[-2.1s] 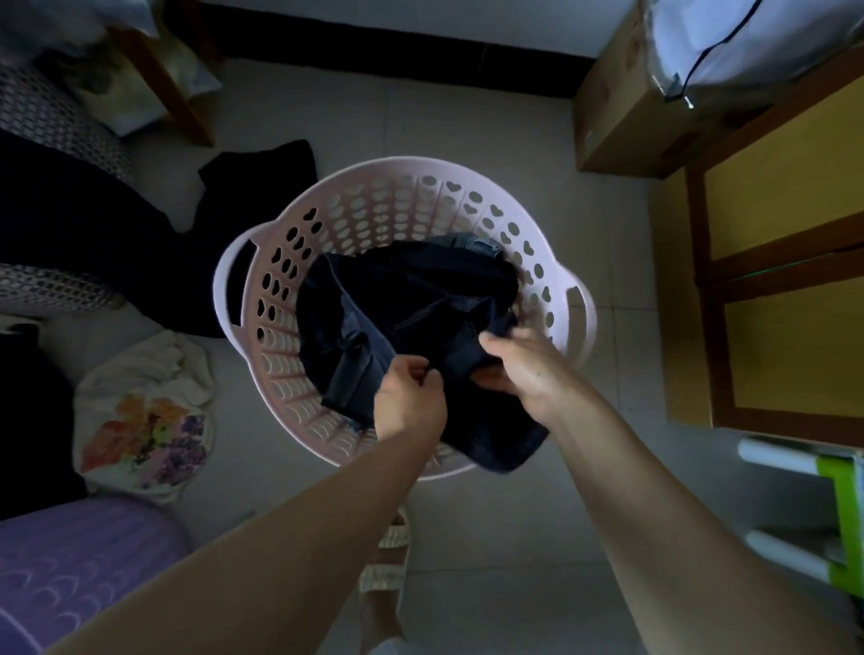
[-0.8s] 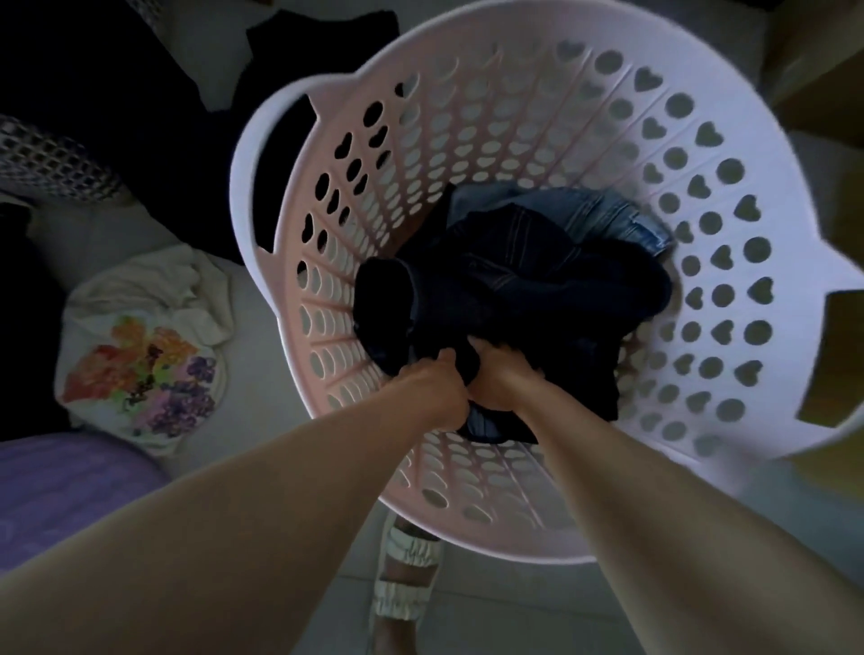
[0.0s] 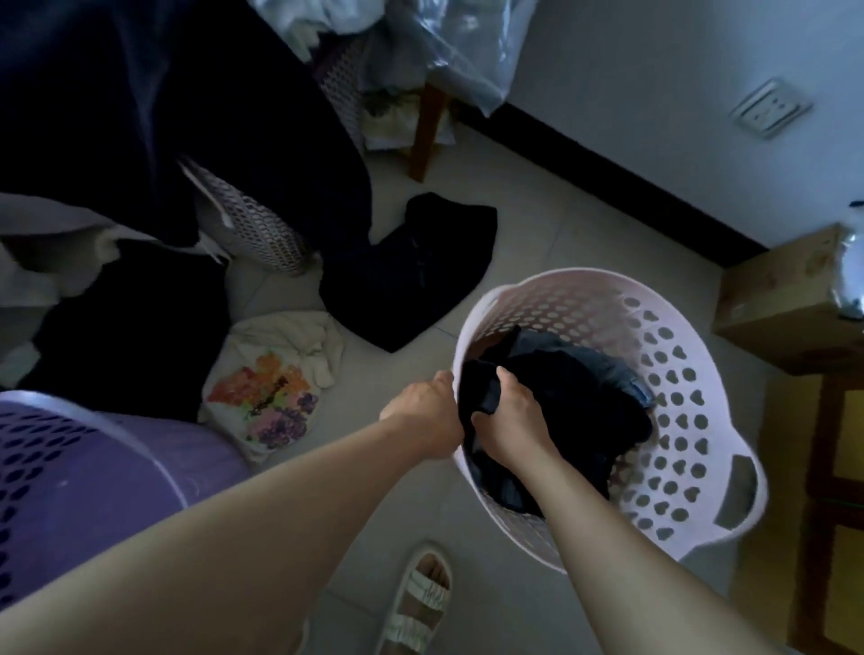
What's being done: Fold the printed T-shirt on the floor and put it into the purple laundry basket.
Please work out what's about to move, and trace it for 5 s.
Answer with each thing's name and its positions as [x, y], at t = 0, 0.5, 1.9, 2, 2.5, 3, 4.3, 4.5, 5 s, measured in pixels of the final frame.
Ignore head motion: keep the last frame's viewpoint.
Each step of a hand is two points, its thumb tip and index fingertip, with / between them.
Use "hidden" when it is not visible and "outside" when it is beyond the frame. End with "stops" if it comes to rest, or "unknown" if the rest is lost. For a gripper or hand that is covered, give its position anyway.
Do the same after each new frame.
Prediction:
cream printed T-shirt: [274, 382] [274, 382] [268, 357] [265, 352] [164, 310] outside outside outside outside
left hand: [445, 416]/[444, 375] [255, 408]/[252, 379] [276, 381]/[265, 375] [257, 367]/[251, 367] [157, 294]/[165, 302] outside outside outside outside
right hand: [476, 410]/[499, 363] [293, 407]/[316, 357] [304, 389]/[302, 359] [301, 372]/[296, 353] [178, 295]/[157, 298] outside outside outside outside

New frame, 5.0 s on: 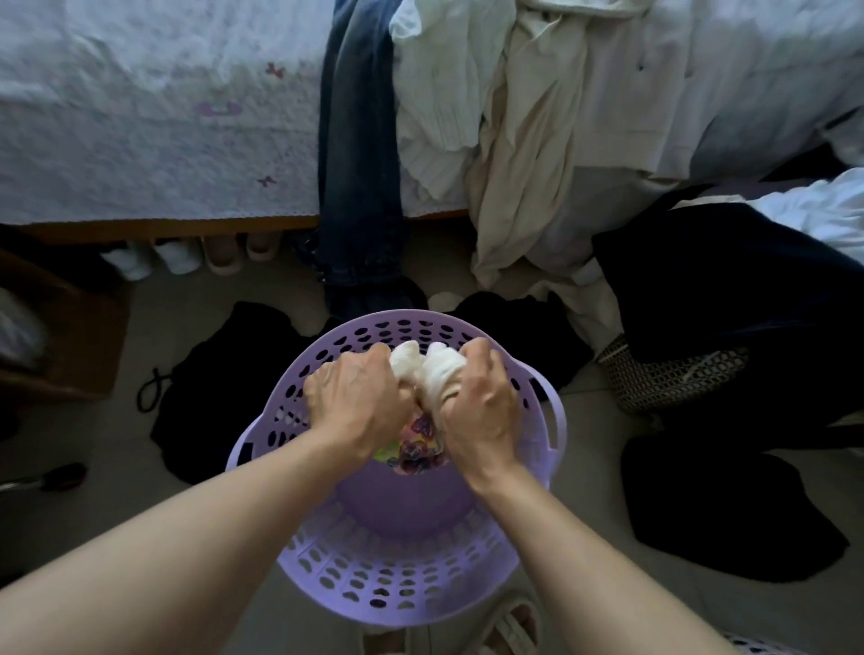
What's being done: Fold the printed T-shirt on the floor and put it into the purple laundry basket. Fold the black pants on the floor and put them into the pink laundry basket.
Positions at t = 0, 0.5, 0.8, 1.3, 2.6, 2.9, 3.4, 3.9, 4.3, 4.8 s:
cream printed T-shirt: [421, 398] [424, 451] stops
long black pants: [763, 331] [763, 331] [763, 331] [763, 331] [745, 355] [805, 353] outside outside outside hidden
left hand: [401, 364]/[383, 369] [391, 430]/[373, 396] [437, 415]/[423, 372] [596, 384]/[607, 341] outside outside outside unknown
right hand: [460, 368]/[463, 354] [431, 460]/[449, 402] [466, 438]/[484, 398] [641, 395]/[661, 366] outside outside unknown

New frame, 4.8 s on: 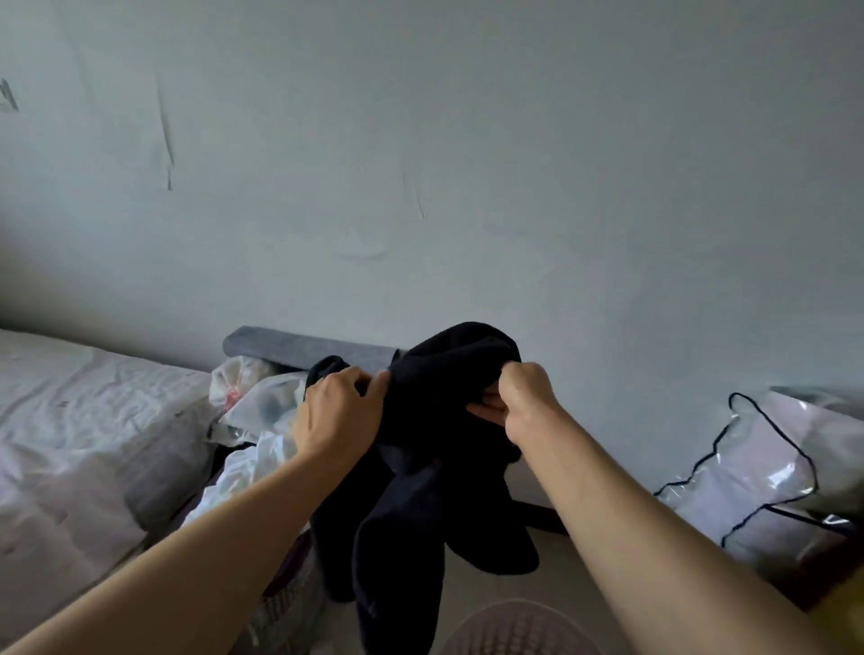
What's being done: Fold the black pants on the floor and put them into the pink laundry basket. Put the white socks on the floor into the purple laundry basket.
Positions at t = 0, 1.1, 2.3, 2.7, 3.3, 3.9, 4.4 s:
long black pants: [432, 446] [595, 614] outside outside outside outside hidden
left hand: [386, 367]/[379, 396] [613, 561]/[595, 509] outside outside outside outside outside
right hand: [504, 380]/[484, 366] [689, 502]/[676, 481] outside outside outside outside outside

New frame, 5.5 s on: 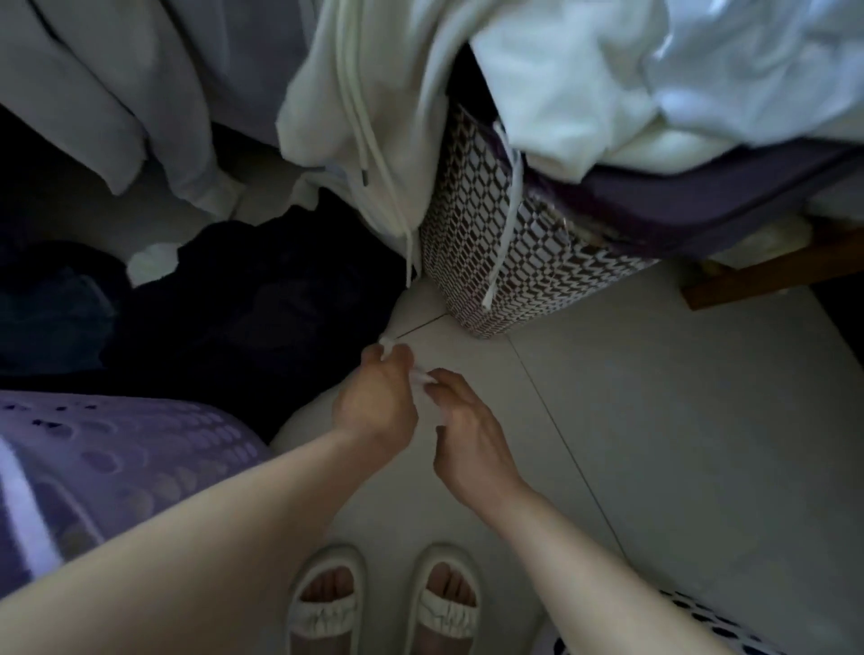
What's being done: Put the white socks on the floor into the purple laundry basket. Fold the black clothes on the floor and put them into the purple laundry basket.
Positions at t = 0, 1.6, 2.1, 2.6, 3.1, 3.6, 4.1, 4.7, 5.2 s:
small white sock: [416, 374] [83, 558] [83, 558] [83, 558] [83, 558] [83, 558] [83, 558] hidden hidden
black top: [270, 317] [270, 317] [270, 317] [270, 317] [268, 312] [245, 314] [79, 285] hidden hidden
left hand: [406, 388]/[408, 348] outside [205, 393]/[217, 347] [340, 419]/[302, 365] [322, 451]/[297, 394] [333, 447]/[298, 394] [133, 386]/[43, 293] unknown
right hand: [449, 437]/[417, 377] [68, 471]/[51, 425] unknown

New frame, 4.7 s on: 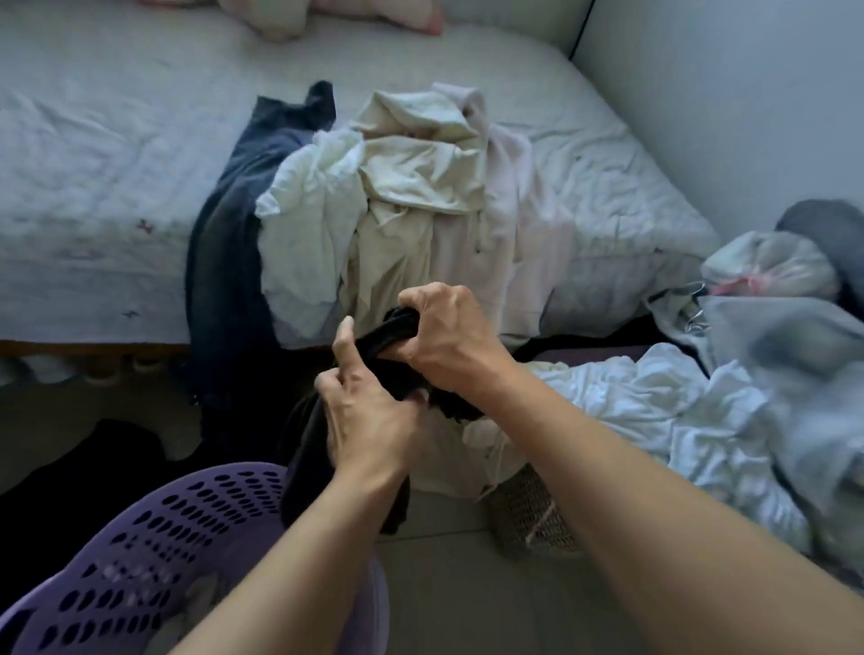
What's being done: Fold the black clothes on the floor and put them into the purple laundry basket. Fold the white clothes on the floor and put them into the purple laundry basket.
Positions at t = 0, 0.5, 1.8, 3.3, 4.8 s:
black top: [371, 378] [402, 263] hidden outside hidden
white garment: [668, 425] [668, 425] [668, 425] [668, 425] [726, 408]
left hand: [422, 378]/[356, 314] [348, 54]/[366, 67] unknown
right hand: [380, 339]/[410, 337] [453, 93]/outside unknown

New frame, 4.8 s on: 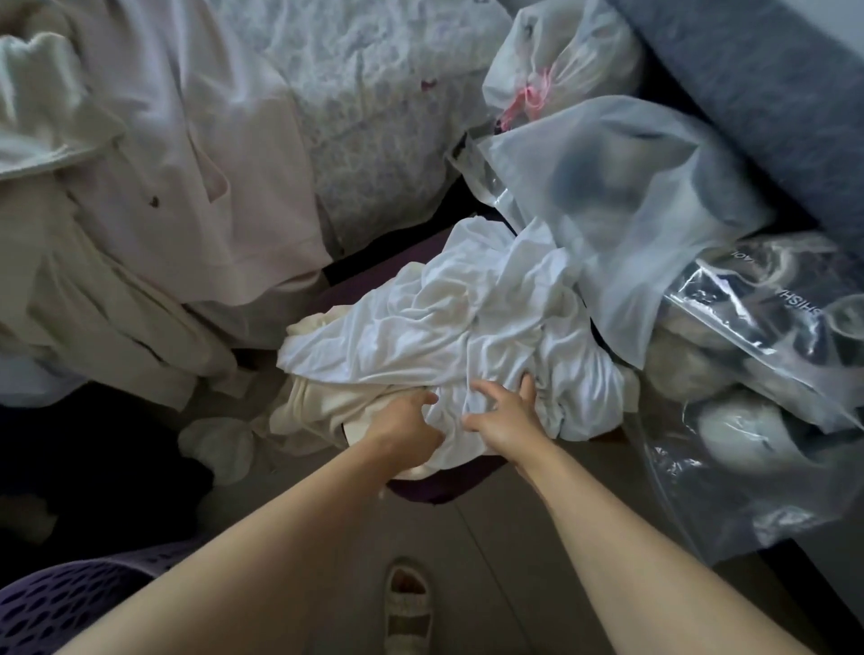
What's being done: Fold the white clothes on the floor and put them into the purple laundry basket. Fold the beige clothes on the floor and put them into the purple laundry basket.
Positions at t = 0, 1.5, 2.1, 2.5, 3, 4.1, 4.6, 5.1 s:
white garment: [479, 331] [263, 104] outside outside outside [180, 644] stops

